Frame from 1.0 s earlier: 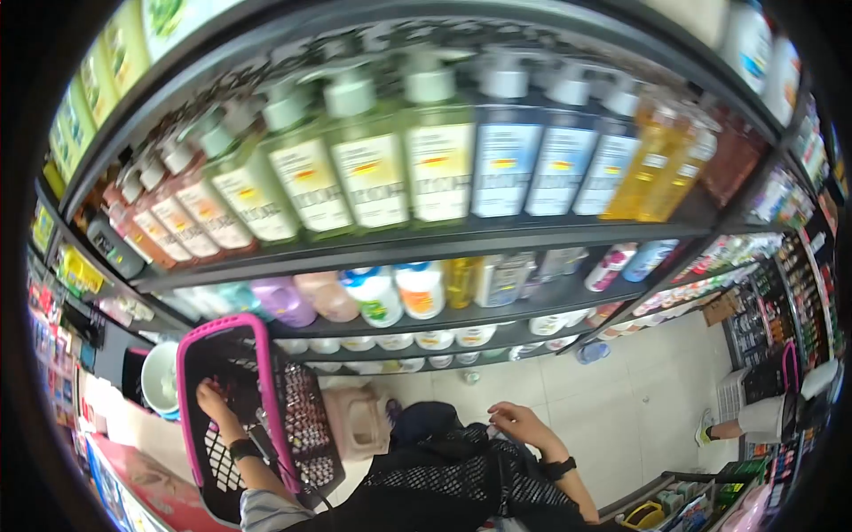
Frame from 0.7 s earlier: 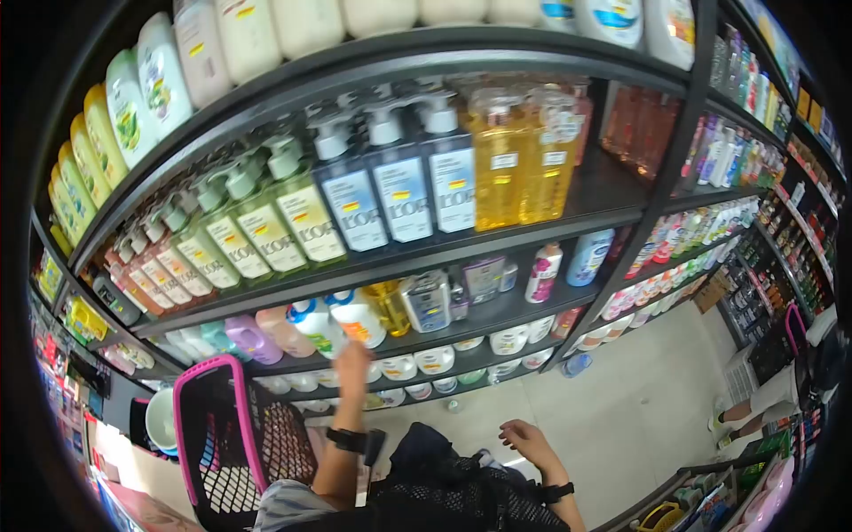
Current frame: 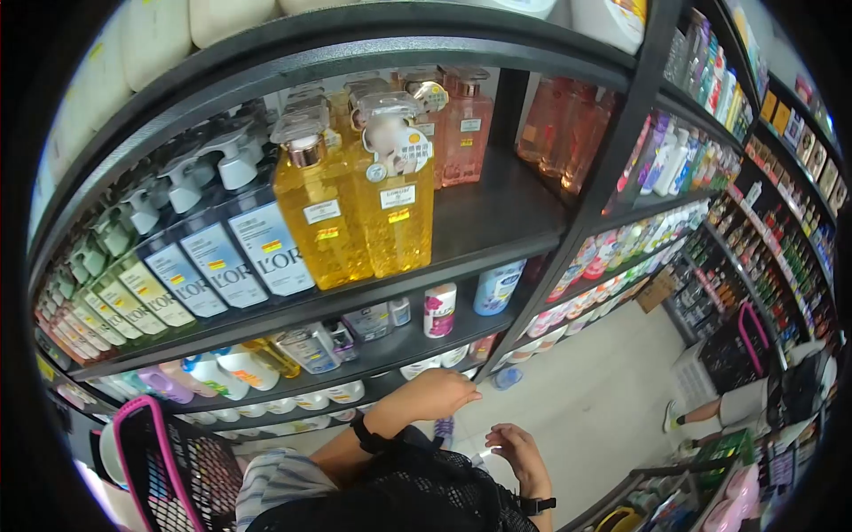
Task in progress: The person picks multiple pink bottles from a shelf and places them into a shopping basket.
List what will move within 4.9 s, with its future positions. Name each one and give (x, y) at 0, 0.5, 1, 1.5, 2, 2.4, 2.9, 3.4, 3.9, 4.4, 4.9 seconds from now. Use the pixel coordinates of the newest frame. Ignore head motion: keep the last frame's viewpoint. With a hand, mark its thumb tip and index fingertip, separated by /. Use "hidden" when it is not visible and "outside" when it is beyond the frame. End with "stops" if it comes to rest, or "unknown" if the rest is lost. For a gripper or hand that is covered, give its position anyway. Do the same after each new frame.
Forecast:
clear pink pump bottle: (462, 129) (462, 129) (462, 129) (474, 129) (509, 129) (569, 258) (487, 431) outside outside (238, 510) (204, 488)
left hand: (476, 398)/(461, 396) (505, 326)/(495, 325) (514, 199)/(503, 181) (475, 117)/(454, 80) (523, 144)/(509, 116) (615, 259)/(575, 228) (468, 444)/(451, 433) outside outside (215, 521)/(218, 514) (192, 494)/(202, 491)
right hand: (504, 430)/(493, 430) (513, 314)/(507, 315) (497, 309)/(493, 311) (519, 314)/(515, 317) (539, 313)/(535, 315) (546, 323)/(535, 332) (552, 432)/(521, 426) outside outside (266, 513)/(253, 508) (215, 483)/(212, 483)

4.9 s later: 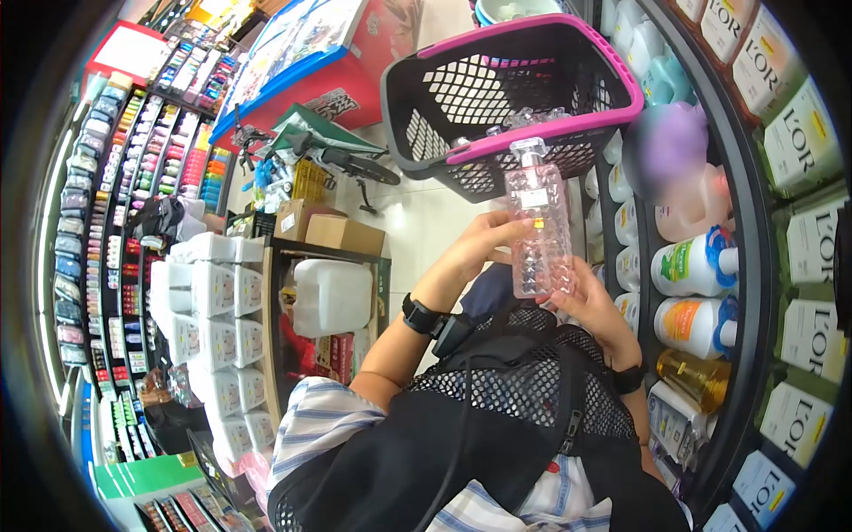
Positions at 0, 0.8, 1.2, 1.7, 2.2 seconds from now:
clear pink pump bottle: (538, 223) (471, 129) (483, 145) (489, 158) (488, 161)
left hand: (528, 221)/(532, 219) (476, 123)/(471, 128) (489, 149)/(475, 152) (498, 160)/(484, 166) (500, 159)/(486, 168)
right hand: (552, 294)/(551, 259) (587, 168)/(583, 166) (591, 165)/(588, 169) (587, 178)/(584, 182) (576, 196)/(574, 199)

